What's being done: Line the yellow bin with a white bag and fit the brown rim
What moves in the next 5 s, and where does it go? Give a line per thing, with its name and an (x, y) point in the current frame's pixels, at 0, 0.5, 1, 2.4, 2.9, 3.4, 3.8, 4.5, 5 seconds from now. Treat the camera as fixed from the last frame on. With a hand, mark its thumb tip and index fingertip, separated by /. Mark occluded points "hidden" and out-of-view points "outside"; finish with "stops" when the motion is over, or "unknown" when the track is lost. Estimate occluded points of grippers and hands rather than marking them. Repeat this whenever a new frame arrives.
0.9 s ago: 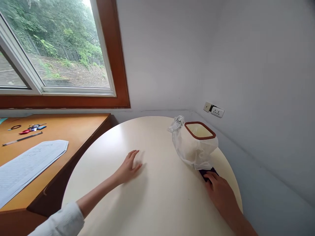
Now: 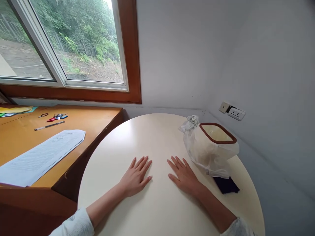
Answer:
yellow plastic bin: (215, 147) (215, 147) (212, 147) (157, 165) (158, 163) (159, 162) (163, 163) stops
brown square rim: (218, 133) (218, 133) (217, 133) (159, 145) (162, 141) (203, 148) (202, 152) (209, 158) (209, 158)
white plastic bag: (210, 152) (210, 152) (205, 152) (160, 179) (161, 175) (162, 172) (161, 172) (159, 171) (161, 145)
left hand: (151, 177)/(153, 161) (150, 178)/(153, 161) (152, 164)/(153, 166) unknown

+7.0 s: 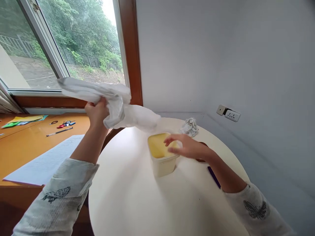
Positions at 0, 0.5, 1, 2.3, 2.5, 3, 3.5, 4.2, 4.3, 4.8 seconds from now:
yellow plastic bin: (163, 155) (164, 154) (166, 151) (170, 146) stops
white plastic bag: (112, 105) (129, 147) (132, 142) stops
left hand: (105, 95)/(102, 95) (125, 142)/(127, 144) (113, 150)/(108, 150) (173, 156)/(168, 154) (171, 155)/(164, 158) (172, 154)/(166, 155) (170, 155)/(167, 157) (171, 155)/(168, 155) (171, 155)/(168, 155) (172, 155)/(171, 154)
right hand: (169, 149)/(166, 145) (172, 161)/(179, 163) (171, 156)/(175, 158) (190, 128)/(194, 124) (190, 128)/(195, 124) (208, 160)/(214, 166) (210, 167)/(215, 174) stops

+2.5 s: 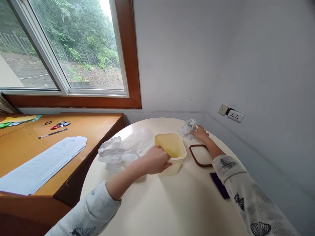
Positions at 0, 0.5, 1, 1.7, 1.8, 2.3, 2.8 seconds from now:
left hand: (170, 163)/(163, 167) (171, 162)/(165, 164) (169, 163)/(166, 166) (170, 163)/(167, 163) (170, 163)/(168, 162) (172, 163)/(170, 162) (175, 148)/(174, 144)
right hand: (191, 130)/(196, 126) (211, 166)/(218, 174) (213, 174)/(218, 183) (214, 175)/(216, 182) stops

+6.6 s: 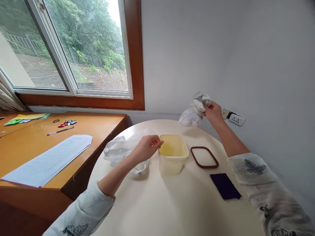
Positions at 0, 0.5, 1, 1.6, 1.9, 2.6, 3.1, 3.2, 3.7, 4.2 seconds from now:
white plastic bag: (195, 110) (174, 137) (171, 141) (171, 142) (172, 144) (170, 146) stops
left hand: (164, 141)/(160, 148) (172, 147)/(168, 144) (169, 143)/(166, 130) (168, 140)/(165, 127) (166, 140)/(167, 142) (171, 135)/(169, 137) (167, 134)/(168, 132) (169, 133)/(169, 134) (164, 134)/(163, 136) (169, 133)/(166, 133)
right hand: (203, 104)/(201, 105) (174, 129)/(172, 127) (173, 131)/(170, 131) (176, 139)/(175, 140) (178, 138)/(178, 141) (173, 140)/(172, 137) (182, 133)/(181, 133) (183, 132)/(181, 132) (180, 136)/(176, 136) (181, 139)/(176, 123)

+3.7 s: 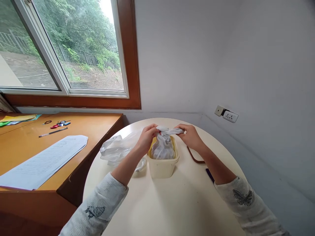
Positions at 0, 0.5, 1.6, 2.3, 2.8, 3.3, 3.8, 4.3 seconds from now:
white plastic bag: (164, 142) (164, 143) (167, 141) (169, 127) (161, 122) (163, 112) (159, 110) (159, 124)
left hand: (160, 131)/(159, 133) (165, 129)/(162, 130) (158, 131)/(157, 130) (152, 139)/(160, 141) (160, 123)/(153, 125) (154, 112)/(146, 104) (146, 108)/(145, 111) (150, 94)/(162, 99)
right hand: (176, 132)/(172, 133) (177, 135)/(172, 120) (194, 123)/(193, 116) (183, 122)/(176, 119) (168, 110)/(168, 95) (180, 104)/(180, 104) (183, 98)/(184, 95) (161, 124)/(166, 110)

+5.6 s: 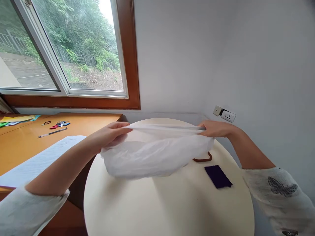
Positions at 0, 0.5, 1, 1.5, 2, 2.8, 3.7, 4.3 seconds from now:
white plastic bag: (157, 151) (157, 140) (154, 160) (158, 162) (169, 166) (165, 164) (166, 170) (168, 168)
left hand: (134, 130)/(129, 135) (138, 128)/(139, 135) (137, 176)/(139, 176) (147, 168)/(153, 147) (145, 173)/(148, 177) (152, 157)/(153, 156) (169, 176)/(165, 172) (162, 175)/(159, 176)
right hand: (197, 138)/(203, 140) (180, 126)/(179, 128) (181, 142)/(180, 136) (172, 153)/(163, 150) (198, 167)/(200, 171) (188, 144)/(182, 147) (167, 158)/(168, 163) (167, 158)/(168, 156)

